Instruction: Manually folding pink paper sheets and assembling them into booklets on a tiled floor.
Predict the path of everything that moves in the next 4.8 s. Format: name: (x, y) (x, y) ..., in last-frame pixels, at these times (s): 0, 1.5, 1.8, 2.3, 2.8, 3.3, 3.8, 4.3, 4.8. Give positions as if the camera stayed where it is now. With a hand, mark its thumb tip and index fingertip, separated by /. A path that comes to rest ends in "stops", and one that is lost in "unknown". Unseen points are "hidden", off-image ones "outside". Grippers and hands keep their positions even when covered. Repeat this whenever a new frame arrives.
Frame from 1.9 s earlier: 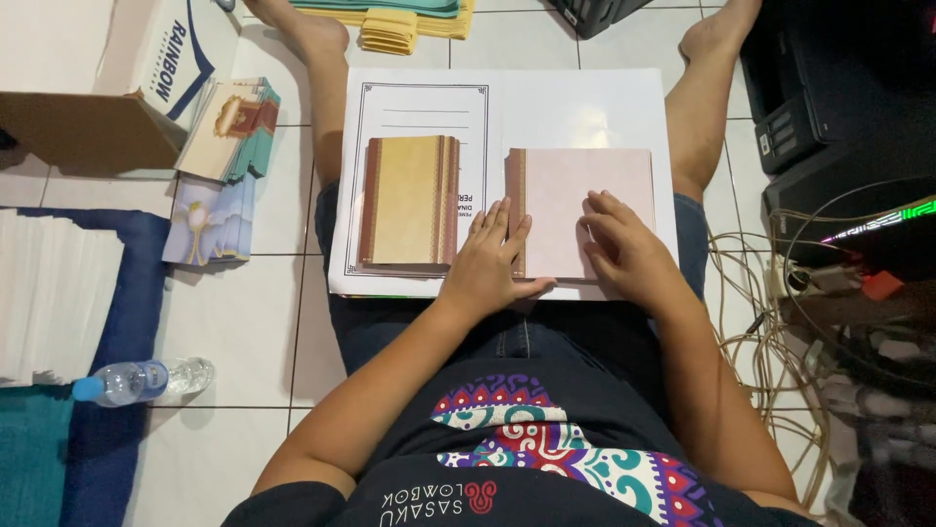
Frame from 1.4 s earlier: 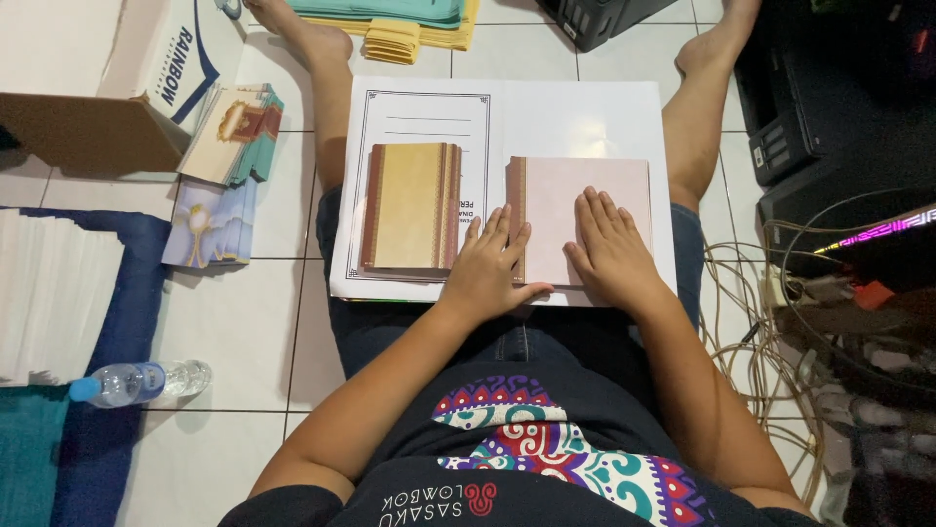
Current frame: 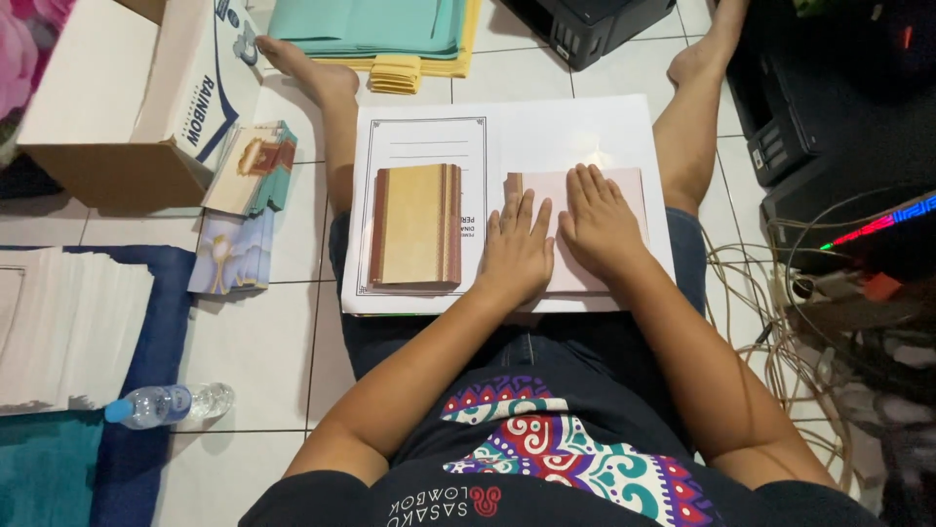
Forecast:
left hand: (551, 241)/(549, 202) (550, 238)/(555, 204) (586, 231)/(567, 198) (563, 240)/(560, 202) (562, 246)/(560, 207) (591, 246)/(581, 202) (577, 275)/(578, 229) (412, 239)/(380, 223) (400, 250)/(383, 251)
right hand: (563, 214)/(572, 177) (581, 207)/(583, 173) (603, 227)/(621, 190) (601, 230)/(621, 193) (571, 222)/(568, 184) (601, 222)/(617, 184) (602, 221)/(618, 184) (537, 231)/(547, 200) (442, 303)/(435, 250)

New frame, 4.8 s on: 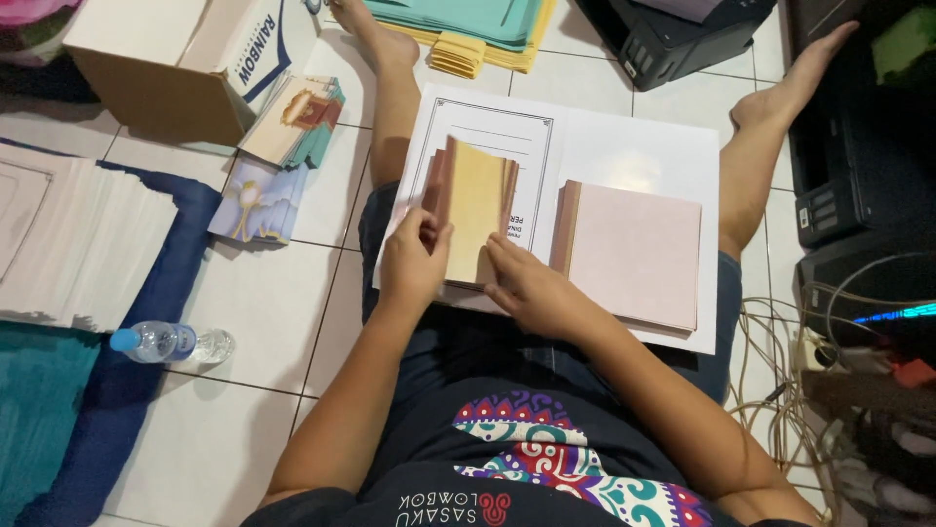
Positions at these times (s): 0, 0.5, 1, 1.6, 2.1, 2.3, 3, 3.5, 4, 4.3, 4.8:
yellow card with pink inside: (471, 212) (650, 219) (641, 247) (640, 248) (632, 248) stops
left hand: (452, 232)/(436, 230) (569, 236)/(552, 225) (587, 315)/(594, 256) (582, 309)/(585, 252) (580, 309)/(587, 254) (581, 308)/(588, 257) (581, 311)/(582, 260) (582, 310)/(581, 261) (651, 253)/(663, 214) (641, 220)/(640, 193) (642, 208)/(637, 179)
right hand: (489, 294)/(488, 239) (695, 259)/(704, 233) (691, 278)/(712, 243) (683, 280)/(712, 243) (660, 282)/(690, 252) (661, 281)/(689, 252) (629, 256)/(626, 222) (623, 232)/(630, 199) (657, 264)/(665, 228) (656, 267)/(664, 232) (618, 314)/(620, 264)

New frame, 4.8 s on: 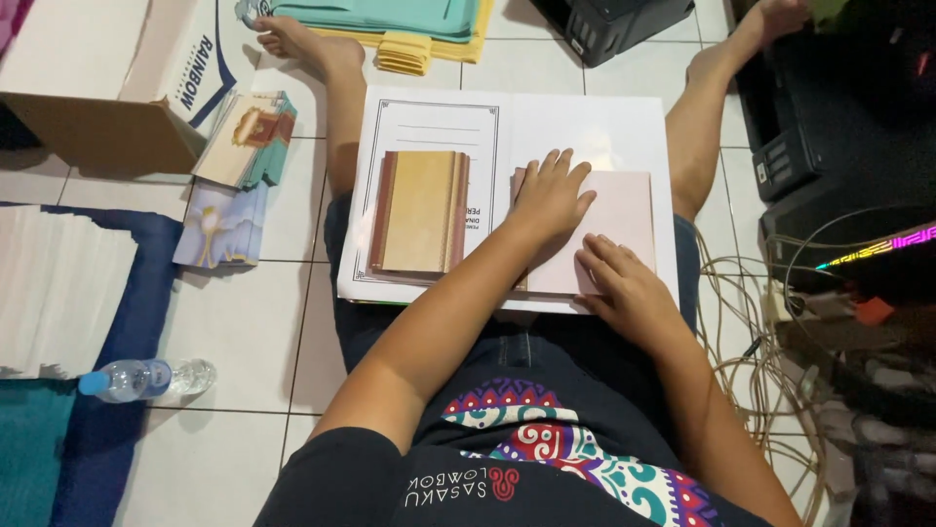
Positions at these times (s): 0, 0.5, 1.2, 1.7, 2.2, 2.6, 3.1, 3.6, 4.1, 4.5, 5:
stack of unfolded pink sheets: (582, 234) (582, 234) (590, 240) (597, 237) (594, 242) (594, 246) (594, 248) (618, 211) (608, 219) (608, 221) (592, 218)
yellow card with pink inside: (584, 233) (584, 233) (593, 238) (600, 236) (597, 240) (597, 245) (598, 244) (618, 216) (608, 225) (608, 227) (593, 218)
left hand: (593, 194)/(586, 166) (550, 186)/(549, 145) (556, 215)/(516, 188) (529, 204)/(505, 199) (529, 214)/(517, 218) (533, 222)/(523, 231) (531, 229)/(522, 229) (552, 212)/(544, 177) (562, 220)/(549, 193) (566, 220)/(549, 207) (547, 208)/(527, 194)
right hand: (581, 299)/(576, 250) (620, 269)/(618, 236) (646, 242)/(668, 225) (654, 235)/(677, 223) (653, 218)/(656, 227) (630, 214)/(655, 222) (646, 212)/(671, 200) (672, 230)/(691, 202) (647, 249)/(665, 220) (639, 258)/(645, 232) (630, 231)/(643, 210)

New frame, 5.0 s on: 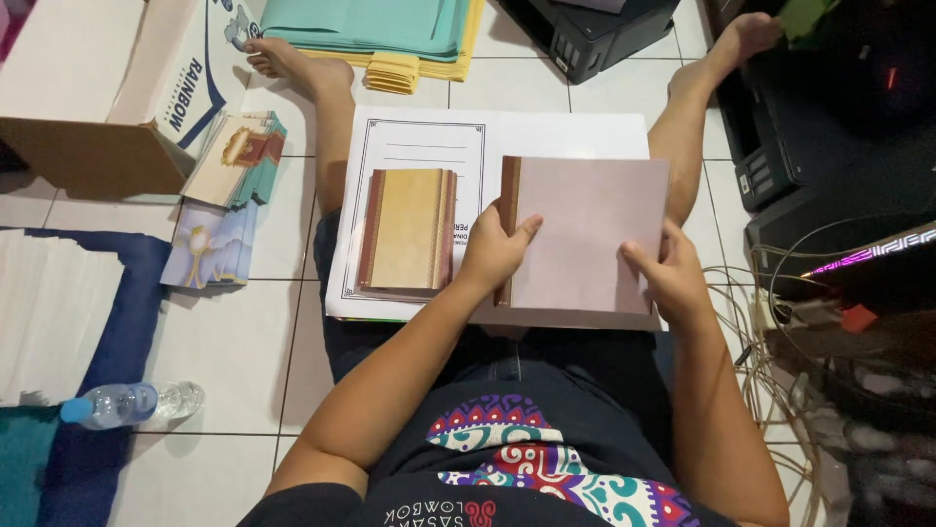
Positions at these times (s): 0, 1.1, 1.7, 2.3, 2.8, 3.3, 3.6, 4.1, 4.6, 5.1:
stack of unfolded pink sheets: (579, 234) (545, 256) stops
yellow card with pink inside: (581, 234) (559, 252) (559, 252) (559, 252) (559, 252) (559, 252) (559, 252) (559, 252) (559, 252) hidden
yellow card with pink inside: (407, 228) (407, 228) (407, 228) (407, 228) (407, 228) (407, 228) (407, 228) (406, 227) (426, 222) (589, 215)
left hand: (535, 225)/(515, 211) (549, 262)/(544, 222) (569, 233)/(574, 196) (562, 229)/(561, 194) (550, 238)/(552, 201) (545, 328)/(534, 260) (503, 288)/(490, 238) (412, 263)/(366, 249) (413, 254)/(399, 247) (503, 255)/(493, 253)
right hand: (618, 246)/(630, 225) (568, 223)/(561, 193) (590, 235)/(608, 201) (583, 243)/(600, 209) (577, 248)/(604, 215) (583, 248)/(608, 214) (580, 268)/(576, 245) (437, 311)/(422, 272) (449, 296)/(441, 257) (625, 255)/(639, 226)

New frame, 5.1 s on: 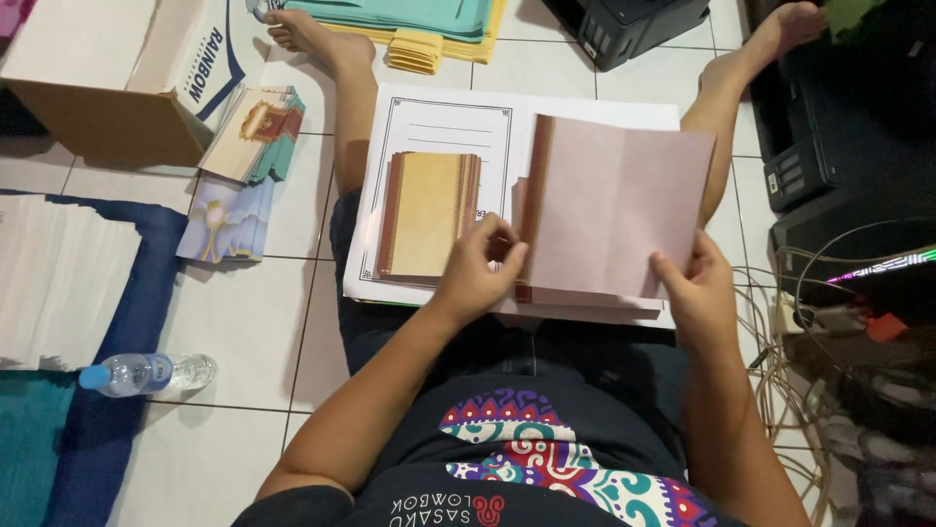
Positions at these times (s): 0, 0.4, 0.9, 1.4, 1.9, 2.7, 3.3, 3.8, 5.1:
yellow card with pink inside: (616, 211) (602, 238) (593, 243) (592, 242) stops
left hand: (524, 248)/(513, 245) (553, 299)/(540, 246) (552, 311)/(543, 254) (551, 312)/(544, 256) (550, 311)/(545, 260) (551, 309)/(546, 258) (549, 309)/(543, 263) (574, 258)/(566, 227) (568, 256)/(559, 215)
right hand: (649, 254)/(665, 224) (648, 266)/(665, 240) (635, 272)/(659, 234) (633, 275)/(659, 234) (620, 288)/(658, 247) (605, 313)/(639, 259) (583, 256)/(585, 222) (578, 255)/(587, 215) (588, 248)/(613, 212)

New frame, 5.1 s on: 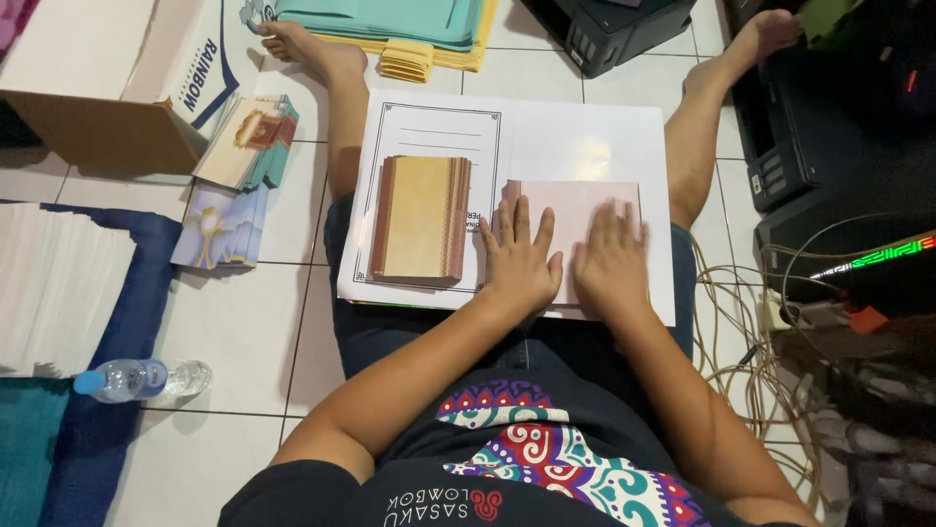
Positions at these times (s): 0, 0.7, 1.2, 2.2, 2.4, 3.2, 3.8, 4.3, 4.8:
yellow card with pink inside: (418, 217) (418, 217) (418, 217) (418, 217) (418, 217) (418, 217) (420, 217) (424, 216) (572, 204)
left hand: (559, 255)/(549, 214) (565, 251)/(563, 213) (561, 224)/(557, 186) (576, 212)/(571, 177) (576, 215)/(571, 179) (506, 289)/(529, 270) (420, 254)/(373, 243) (404, 250)/(383, 242) (493, 249)/(487, 238)
right hand: (578, 246)/(603, 211) (585, 241)/(613, 207) (573, 235)/(563, 191) (580, 263)/(594, 223) (582, 251)/(586, 211) (575, 219)/(577, 185) (442, 294)/(435, 248) (448, 296)/(436, 246) (591, 248)/(597, 226)

